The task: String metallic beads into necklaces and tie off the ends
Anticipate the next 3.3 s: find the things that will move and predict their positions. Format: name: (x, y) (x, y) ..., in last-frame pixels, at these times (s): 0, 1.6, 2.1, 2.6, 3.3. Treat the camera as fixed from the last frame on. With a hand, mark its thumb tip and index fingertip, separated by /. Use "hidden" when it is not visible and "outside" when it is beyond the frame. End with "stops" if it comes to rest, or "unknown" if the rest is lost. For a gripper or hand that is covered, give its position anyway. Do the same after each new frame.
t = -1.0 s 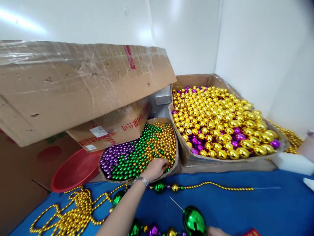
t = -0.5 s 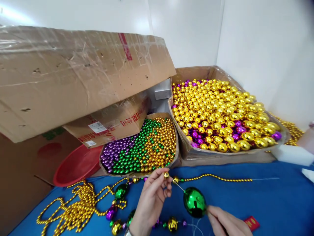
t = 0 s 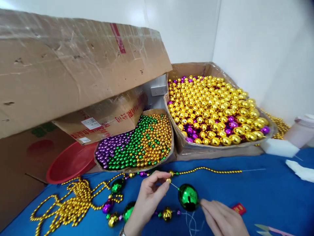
long beading needle: (176, 187) hidden hidden hidden (187, 191)
large green bead: (188, 197) hidden hidden hidden (204, 205)
large purple bead: hidden (196, 124) (176, 158) (172, 160) (169, 169)
left hand: (170, 182)/(171, 176) (200, 128)/(199, 124) (175, 155)/(175, 150) (170, 159)/(171, 152) (165, 164)/(167, 159)

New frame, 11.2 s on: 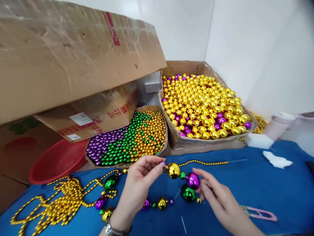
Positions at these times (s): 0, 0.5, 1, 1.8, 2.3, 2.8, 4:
necklace of gold, green and purple beads: (118, 203) (118, 203) (134, 203) (125, 208) (125, 205) (120, 209) (129, 211)
long beading needle: (167, 168) (190, 184) (211, 181) hidden hidden (215, 157) (219, 157)
large green bead: (188, 193) (191, 190) hidden hidden (149, 208) stops
small gold bead: (199, 201) hidden hidden (189, 204) (162, 207) stops
large purple bead: (193, 181) (202, 198) (203, 204) (195, 199) (195, 199) (195, 199) hidden
large gold bead: (173, 170) (194, 190) (209, 210) (210, 194) (210, 194) (210, 194) hidden
small purple bead: (163, 165) hidden hidden (218, 190) (218, 190) (218, 190) (193, 200)
left hand: (162, 165)/(162, 159) (188, 181)/(190, 183) (209, 176)/(213, 179) (188, 211)/(185, 197) (153, 218)/(151, 192) (93, 230)/(117, 205) (194, 205)/(194, 200)
right hand: (202, 184)/(193, 171) (207, 197)/(198, 186) (207, 200)/(197, 190) unknown

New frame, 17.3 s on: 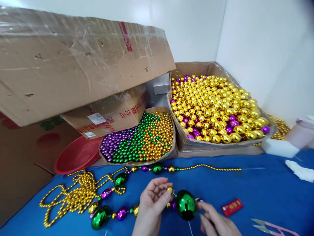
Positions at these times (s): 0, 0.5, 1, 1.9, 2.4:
long beading needle: (177, 196) (182, 198) (200, 177) (216, 185) (224, 179)
large green bead: hidden (190, 205) (209, 183) (216, 209) (222, 217)
small gold bead: (170, 190) (178, 195) (199, 175) hidden hidden
left hand: (172, 190)/(167, 182) (177, 188)/(179, 189) (196, 171)/(200, 172) (213, 193)/(220, 194) (227, 211)/(221, 186)

